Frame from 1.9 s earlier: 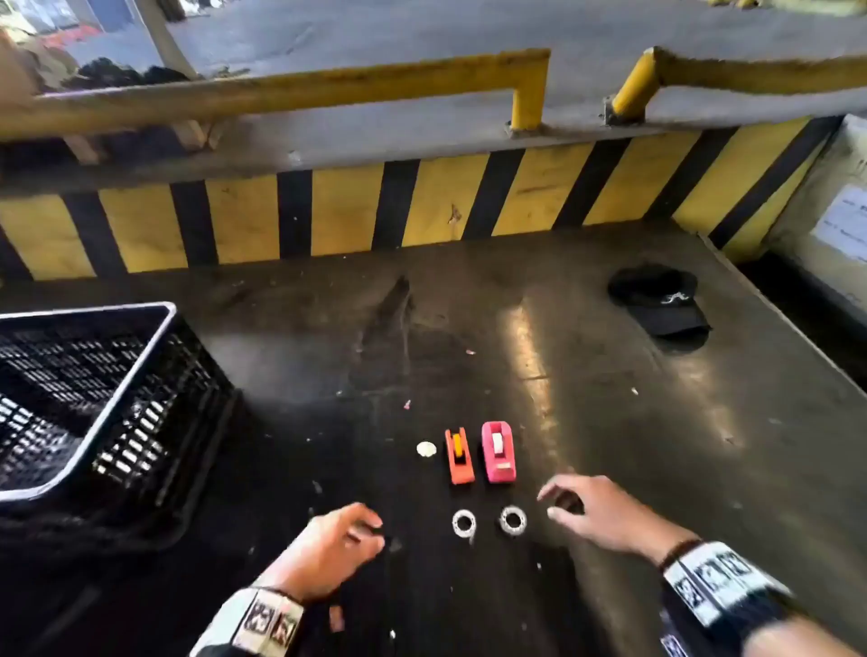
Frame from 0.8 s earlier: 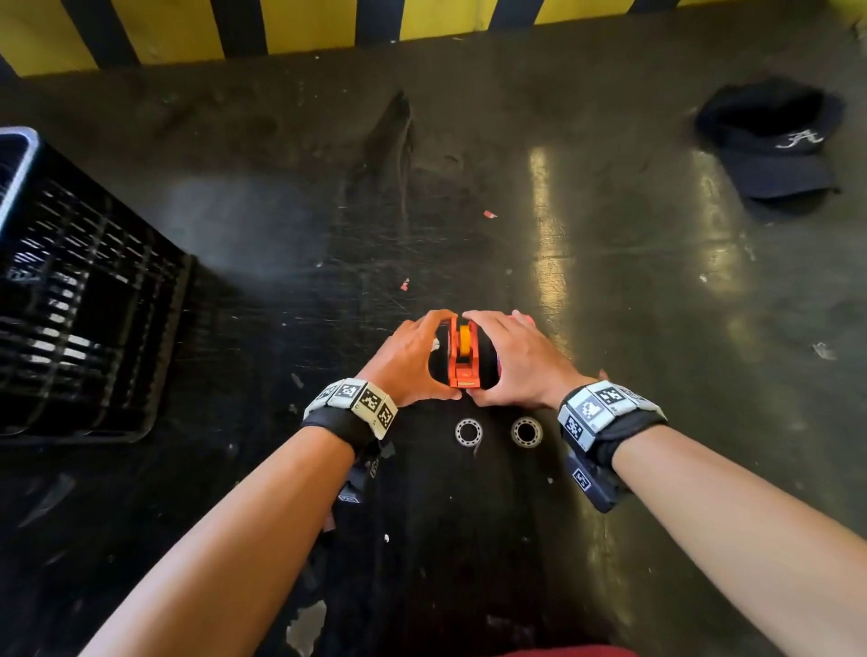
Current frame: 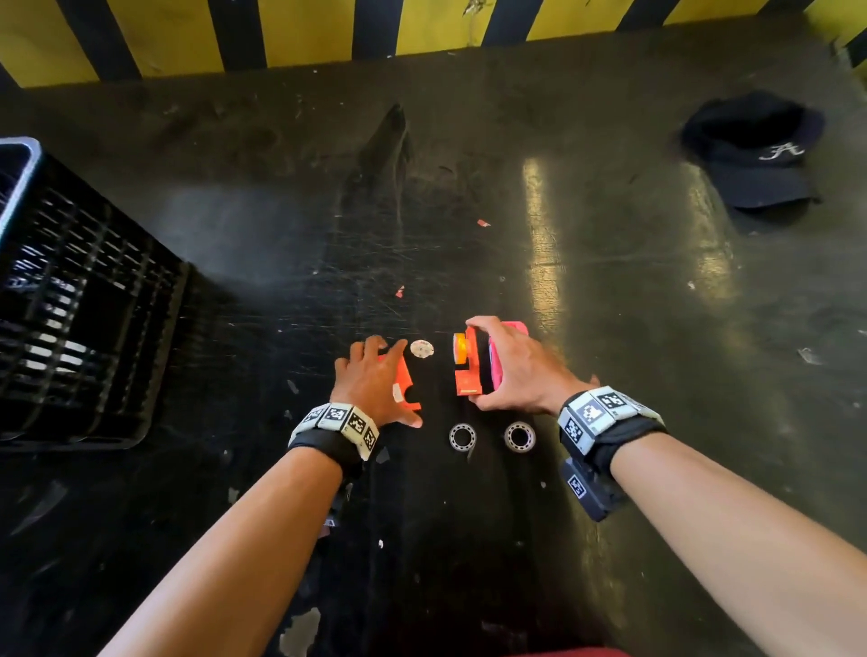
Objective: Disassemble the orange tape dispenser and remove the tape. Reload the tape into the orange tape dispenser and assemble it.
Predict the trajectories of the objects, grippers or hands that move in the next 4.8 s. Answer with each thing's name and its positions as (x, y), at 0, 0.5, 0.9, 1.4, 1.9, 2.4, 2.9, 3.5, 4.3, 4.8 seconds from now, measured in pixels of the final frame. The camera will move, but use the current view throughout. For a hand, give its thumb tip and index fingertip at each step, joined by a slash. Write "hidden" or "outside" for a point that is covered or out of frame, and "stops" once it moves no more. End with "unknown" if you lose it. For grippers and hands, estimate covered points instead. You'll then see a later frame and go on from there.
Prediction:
orange tape dispenser body: (470, 364) (470, 363) (483, 366) (504, 364) (489, 368) (480, 369) (477, 358) (470, 351) (479, 346) (481, 351)
orange dispenser side cover: (404, 382) (410, 423) (410, 423) (410, 423) (410, 423) (410, 423) (410, 423) (414, 353) (483, 356) (480, 356)
yellow tape roll: (461, 348) (453, 339) (419, 437) stops
white tape roll: (462, 438) (462, 438) (462, 438) (462, 413) (464, 339) (467, 347) (472, 335) (465, 329) (476, 326) (479, 332)
left hand: (421, 420)/(402, 339) (458, 351)/(459, 325) (426, 449)/(429, 411) (466, 427)/(473, 402) (463, 349)/(463, 328) (464, 354)/(464, 333) (419, 368)/(411, 320) (426, 386)/(412, 327) (469, 371)/(463, 313) (467, 380)/(465, 318)
right hand: (476, 401)/(472, 324) (468, 399)/(471, 319) (481, 405)/(488, 320) (502, 400)/(507, 319) (487, 400)/(489, 325) (474, 403)/(476, 327) (475, 389)/(479, 324) (469, 381)/(472, 319) (480, 374)/(481, 317) (486, 383)/(487, 323)

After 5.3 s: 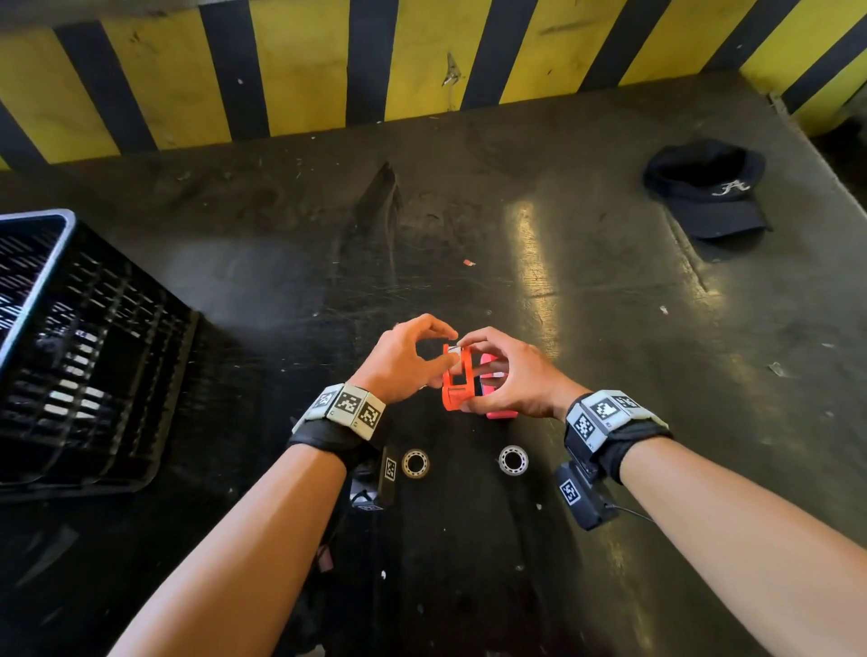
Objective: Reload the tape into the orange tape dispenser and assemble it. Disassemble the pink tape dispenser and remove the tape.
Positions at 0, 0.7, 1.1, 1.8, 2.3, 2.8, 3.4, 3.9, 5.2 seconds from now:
pink tape dispenser: (497, 387) (497, 387) (497, 387) (497, 387) (497, 387) (497, 386) (497, 384) (491, 372) (472, 367)
white tape roll: hidden hidden hidden hidden hidden hidden (498, 376) (490, 362) (470, 356)
left hand: (455, 356)/(454, 335) (455, 385)/(458, 383) (451, 413)/(452, 402) (458, 401)/(455, 343) (449, 412)/(446, 328) (451, 422)/(442, 343) (437, 429)/(431, 336) (444, 415)/(435, 325) (472, 377)/(471, 336)
right hand: (462, 409)/(460, 348) (463, 409)/(459, 353) (458, 413)/(454, 361) (466, 410)/(461, 352) (453, 417)/(451, 342) (454, 420)/(453, 353) (509, 427)/(496, 341) (496, 413)/(496, 334) (476, 411)/(477, 330)

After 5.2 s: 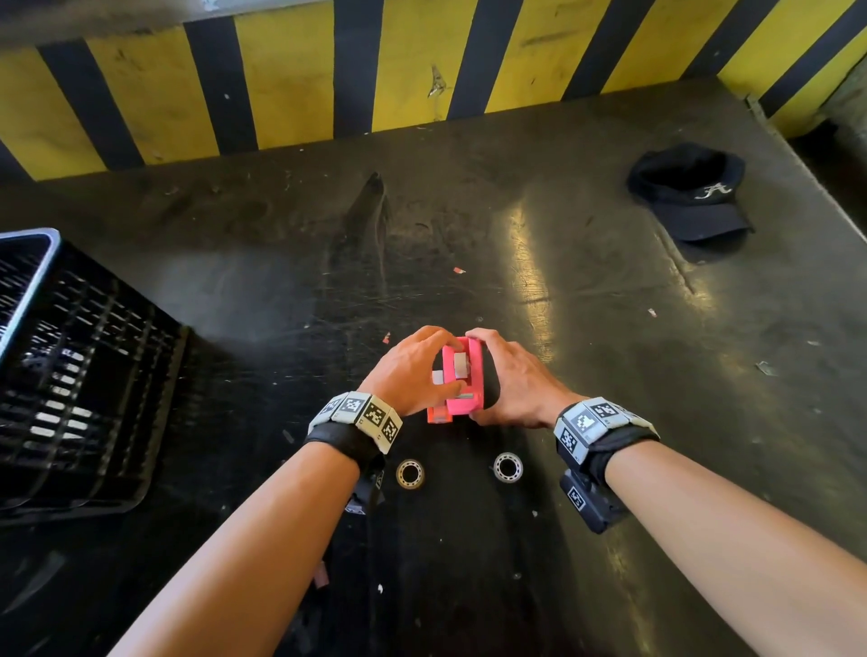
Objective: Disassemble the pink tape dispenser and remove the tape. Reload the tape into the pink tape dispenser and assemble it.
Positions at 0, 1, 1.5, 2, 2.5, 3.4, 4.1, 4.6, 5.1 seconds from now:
pink tape dispenser: (463, 375) (490, 387) stops
white tape roll: (507, 467) (507, 467) (507, 467) (507, 467) (507, 467) (483, 420) (488, 422) (482, 385) (488, 372)
white tape roll: (461, 364) (452, 377) (447, 388) (452, 448) (456, 457) (463, 474) stops
small clear tape spindle: hidden hidden hidden (492, 409) (519, 425) (499, 416) (497, 420) hidden hidden
left hand: (464, 386)/(461, 344) (455, 391)/(453, 363) (451, 404)/(452, 380) (456, 456)/(454, 440) (504, 489)/(523, 448) (483, 423)/(482, 410) (486, 423)/(487, 407) (479, 391)/(479, 373) (486, 380)/(488, 356)
right hand: (469, 419)/(468, 338) (499, 428)/(495, 355) (456, 395)/(459, 387) (484, 412)/(502, 413) (524, 429)/(529, 428) (497, 421)/(501, 420) (489, 422)/(491, 419) (499, 438)/(494, 350) (493, 431)/(487, 348)

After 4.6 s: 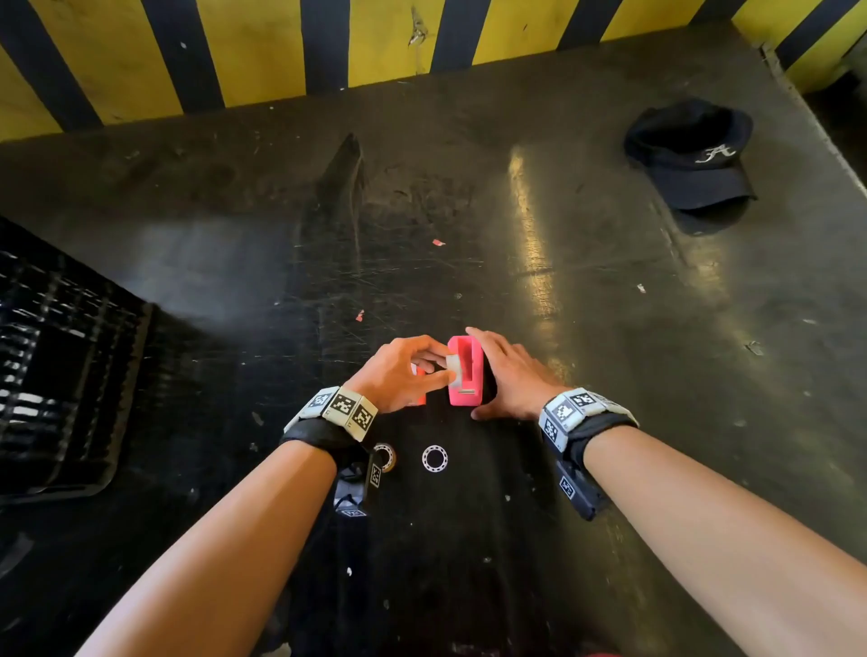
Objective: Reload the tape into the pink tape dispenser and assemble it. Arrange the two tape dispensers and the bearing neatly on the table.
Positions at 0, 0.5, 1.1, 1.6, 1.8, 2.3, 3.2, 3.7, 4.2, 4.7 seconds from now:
yellow tape roll: (385, 458) (385, 458) (385, 458) (385, 458) (385, 458) (385, 458) (385, 458) (381, 458) (366, 454) (329, 387)
white tape roll: (454, 368) (461, 354) (459, 357) (458, 353) (458, 355) (463, 346) (471, 360) stops
white tape roll: (435, 458) (435, 458) (435, 458) (435, 458) (435, 458) (435, 458) (435, 458) (435, 458) (418, 457) (361, 380)
left hand: (450, 374)/(452, 355) (458, 363)/(461, 337) (454, 346)/(450, 330) (454, 374)/(454, 355) (461, 366)/(454, 354) (460, 372)/(458, 371) (387, 387)/(400, 382) (384, 483)/(387, 431) (370, 471)/(370, 438) (333, 400)/(327, 374)
right hand: (473, 421)/(470, 330) (466, 414)/(463, 328) (463, 413)/(463, 340) (461, 410)/(465, 341) (461, 412)/(463, 343) (461, 405)/(466, 338) (479, 410)/(474, 330) (443, 420)/(444, 355) (422, 473)/(410, 452) (360, 385)/(352, 368)

